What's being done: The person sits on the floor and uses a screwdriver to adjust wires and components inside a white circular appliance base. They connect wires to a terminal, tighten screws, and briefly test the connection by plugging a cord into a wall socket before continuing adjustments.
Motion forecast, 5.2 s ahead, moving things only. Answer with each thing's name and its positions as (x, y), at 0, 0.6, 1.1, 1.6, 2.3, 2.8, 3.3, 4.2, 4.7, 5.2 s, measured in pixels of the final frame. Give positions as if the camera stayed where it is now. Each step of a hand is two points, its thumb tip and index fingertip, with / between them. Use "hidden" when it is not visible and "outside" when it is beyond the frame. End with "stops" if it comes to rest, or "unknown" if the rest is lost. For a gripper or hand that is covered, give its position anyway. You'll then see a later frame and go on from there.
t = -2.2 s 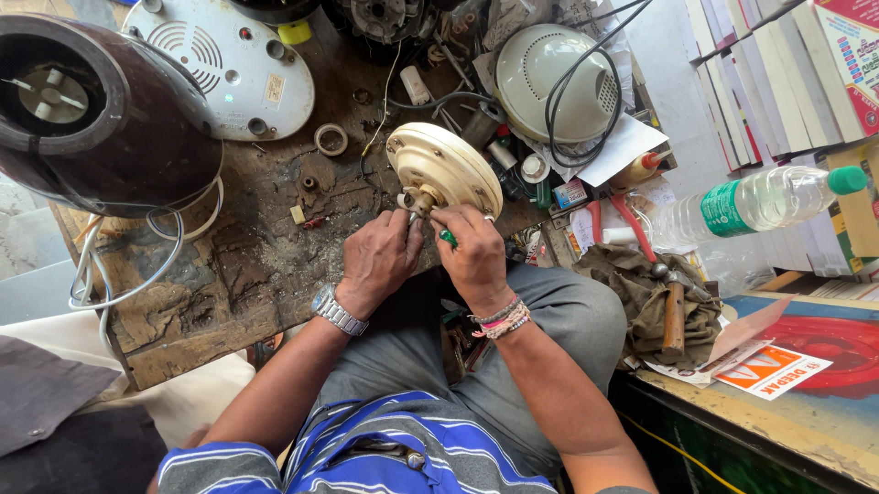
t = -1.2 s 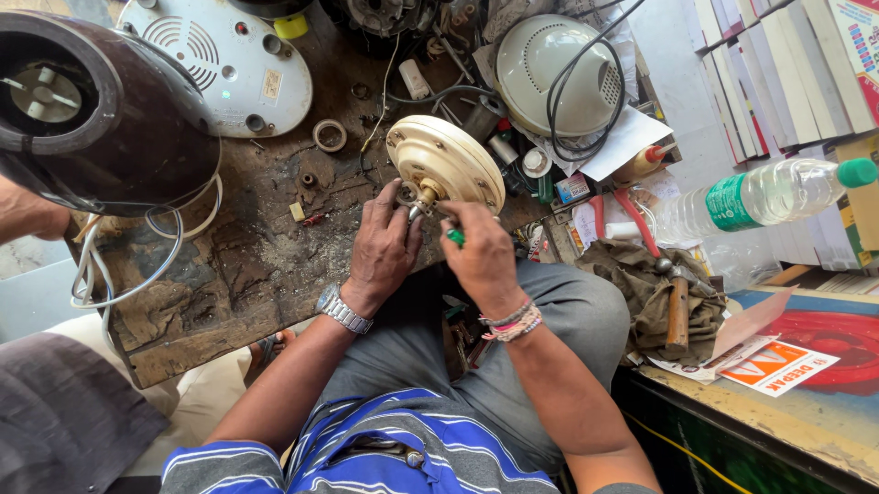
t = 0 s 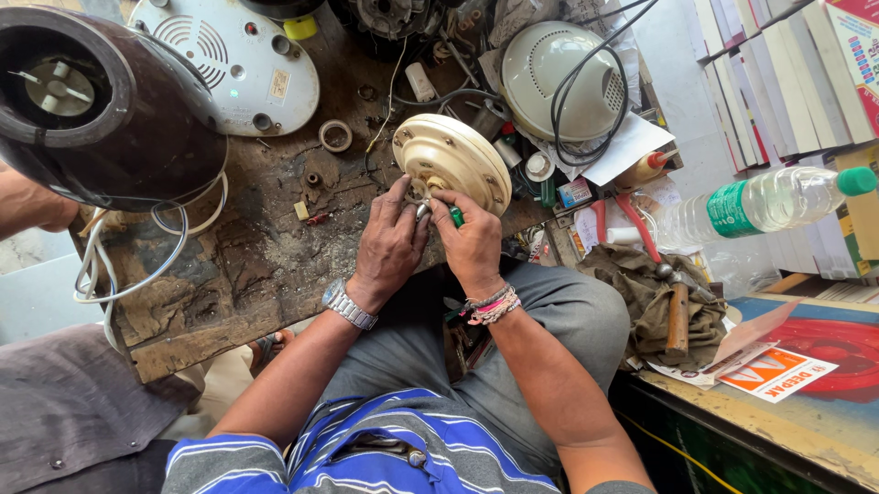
small green screwdriver: (455, 215) (460, 215) (450, 213) (434, 210) (443, 207) (444, 203) (444, 201) (449, 205) (487, 193) (471, 190)
right hand: (432, 201)/(436, 193) (438, 202)/(437, 194) (432, 202)/(437, 193) (434, 208)/(430, 193) (428, 202)/(436, 193) (428, 198)/(441, 197) (426, 197)/(440, 194) (431, 201)/(449, 200) (480, 193)/(497, 168) (463, 190)/(471, 165)

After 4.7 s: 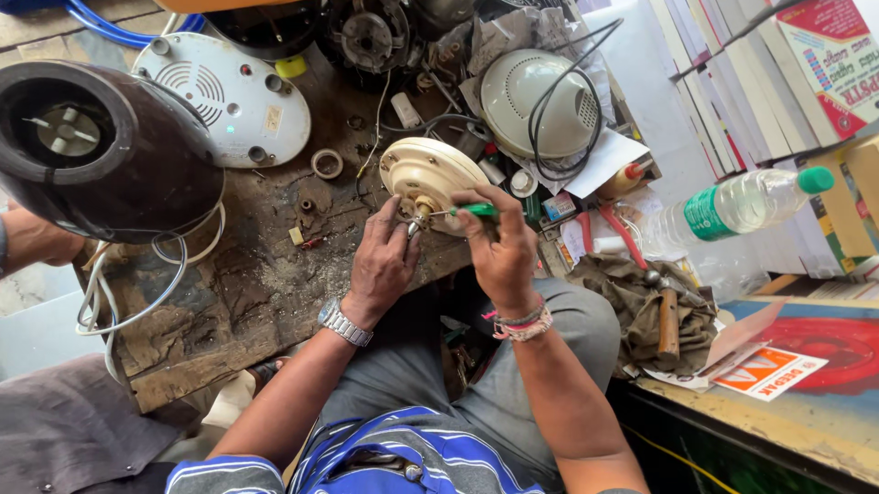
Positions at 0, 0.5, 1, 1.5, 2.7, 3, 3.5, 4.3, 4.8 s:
small green screwdriver: (468, 210) (455, 208) (445, 205) (443, 209) (449, 206) stops
right hand: (462, 211)/(477, 187) (447, 209)/(454, 185) (437, 208)/(435, 179) (429, 212)/(437, 179) (443, 203)/(429, 185) (440, 206)/(427, 188) (441, 200)/(429, 181) (441, 203)/(430, 185) (438, 207)/(427, 189)

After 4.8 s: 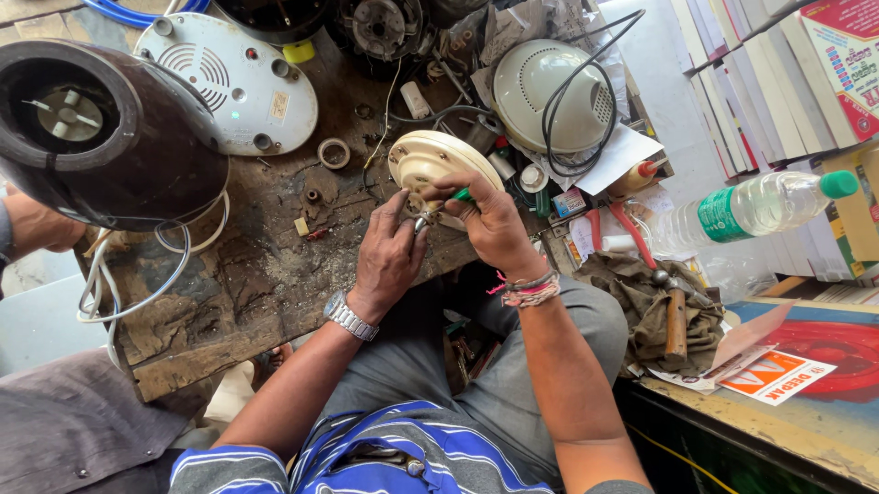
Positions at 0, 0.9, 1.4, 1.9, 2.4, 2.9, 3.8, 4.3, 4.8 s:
small green screwdriver: (457, 196) (505, 189) (487, 204) (486, 206) (484, 208) (487, 206) (533, 197) (457, 198) (460, 196)
left hand: (426, 230)/(414, 220) (406, 224)/(394, 228) (378, 207)/(395, 241) (398, 211)/(392, 200) (412, 223)/(406, 200) (431, 226)/(392, 188) (431, 226)/(413, 176) stops
right hand: (447, 201)/(436, 182) (461, 201)/(502, 147) (447, 204)/(479, 159) (445, 207)/(480, 160) (443, 210)/(477, 159) (446, 208)/(480, 160) (529, 203)/(549, 187) (447, 198)/(447, 177) (444, 196)/(452, 173)

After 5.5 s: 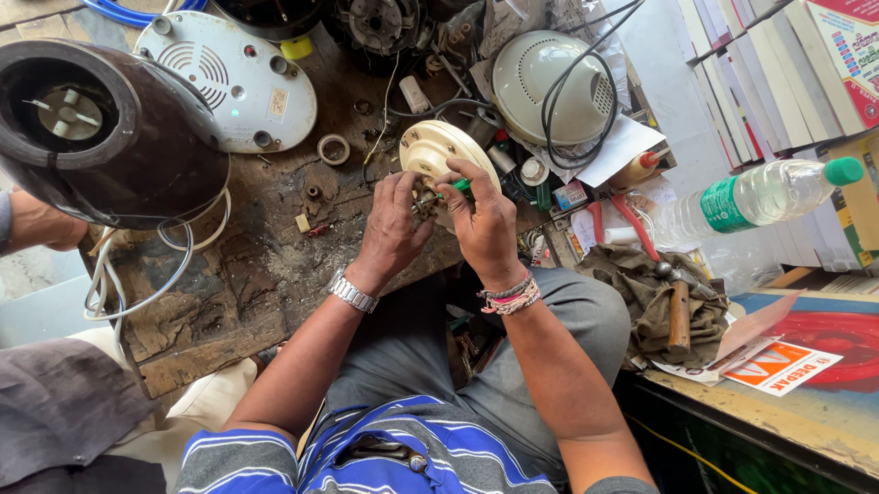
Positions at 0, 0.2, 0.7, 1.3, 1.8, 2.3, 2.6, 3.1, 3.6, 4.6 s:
cream round fan motor: (448, 165) (447, 165) (446, 160) (441, 159) (447, 165) (446, 163) (443, 161) (442, 181) (441, 183) (450, 178)
small green screwdriver: (457, 187) (457, 187) hidden hidden hidden hidden hidden (486, 194) (481, 199) (489, 195)
left hand: (430, 221)/(416, 172) (430, 220)/(417, 172) (426, 216)/(415, 164) (428, 216)/(415, 159) (433, 206)/(421, 160) (435, 218)/(422, 168) (429, 219)/(415, 166) (428, 218)/(399, 171) (425, 218)/(399, 174) (405, 207)/(394, 210)
right hand: (441, 186)/(450, 159) (439, 186)/(448, 163) (439, 207)/(440, 192) (440, 205)/(445, 201) (436, 208)/(445, 200) (427, 206)/(426, 197) (419, 205)/(422, 195) (446, 204)/(467, 149) (443, 203)/(468, 153) (453, 193)/(489, 148)

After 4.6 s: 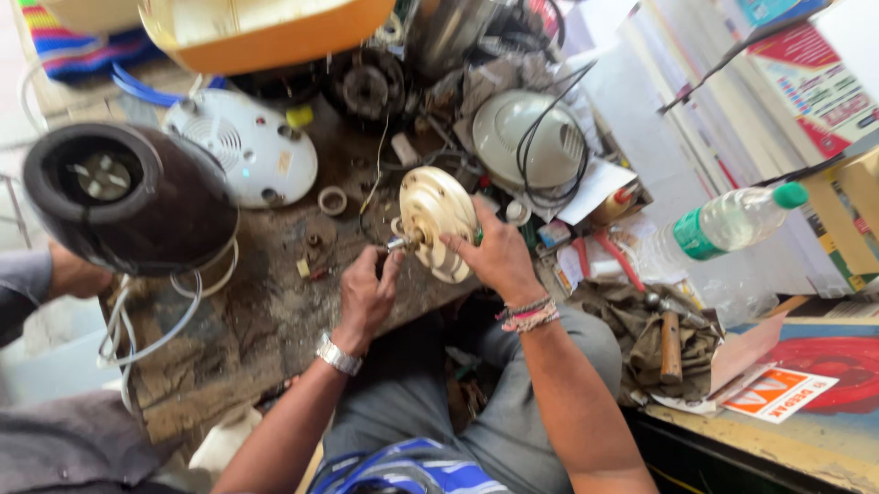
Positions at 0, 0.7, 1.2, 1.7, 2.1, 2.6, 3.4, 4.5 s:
cream round fan motor: (439, 222) (408, 254) stops
small green screwdriver: (477, 236) (457, 256) (465, 227) hidden hidden hidden hidden hidden
long black-handled screwdriver: hidden (478, 212) (478, 212) (478, 212) (479, 221) (480, 309) (470, 304) (466, 317)
left hand: (399, 251)/(389, 254) (402, 239)/(385, 248) (414, 266)/(400, 250) (413, 267)/(397, 241) (414, 262)/(407, 232) (418, 253)/(407, 229) (421, 249)/(413, 224) (412, 256)/(410, 230)
right hand: (442, 235)/(474, 194) (428, 247)/(435, 258) (470, 236)/(467, 211) (490, 226)/(491, 211) (494, 252)/(503, 224) (484, 334)/(493, 311) (471, 324)/(483, 302) (474, 335)/(481, 315)

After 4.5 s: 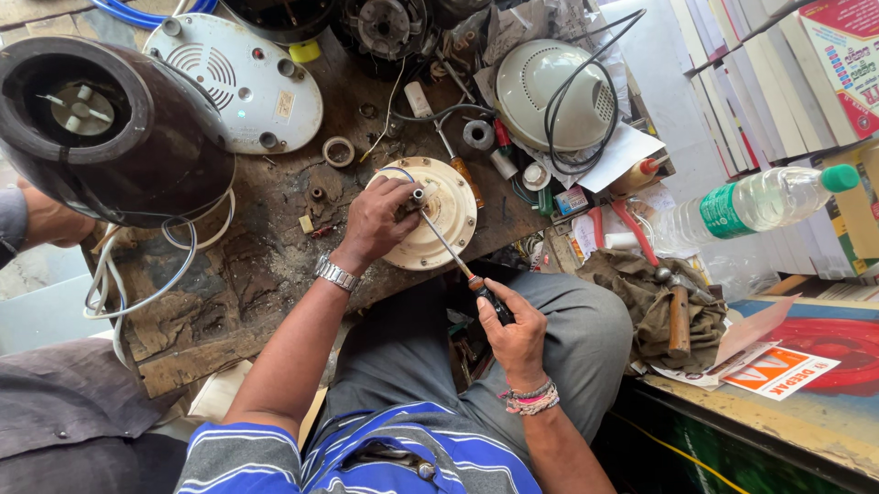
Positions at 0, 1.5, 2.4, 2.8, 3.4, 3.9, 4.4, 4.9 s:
long black-handled screwdriver: (474, 281) (467, 281) (467, 284) (470, 281) (487, 186) (476, 179) stops
left hand: (420, 215)/(419, 187) (420, 210)/(421, 184) (423, 213)/(423, 187) (416, 215)/(416, 195) (420, 239)/(406, 199) (422, 224)/(429, 208) (423, 217)/(414, 205) (420, 220)/(415, 205)
right hand: (481, 300)/(489, 280) (470, 302)/(481, 283) (468, 300)/(476, 283) (488, 292)/(475, 291) (494, 211)/(496, 178) (456, 231)/(474, 206) (468, 224)/(482, 208) (503, 191)/(511, 178)

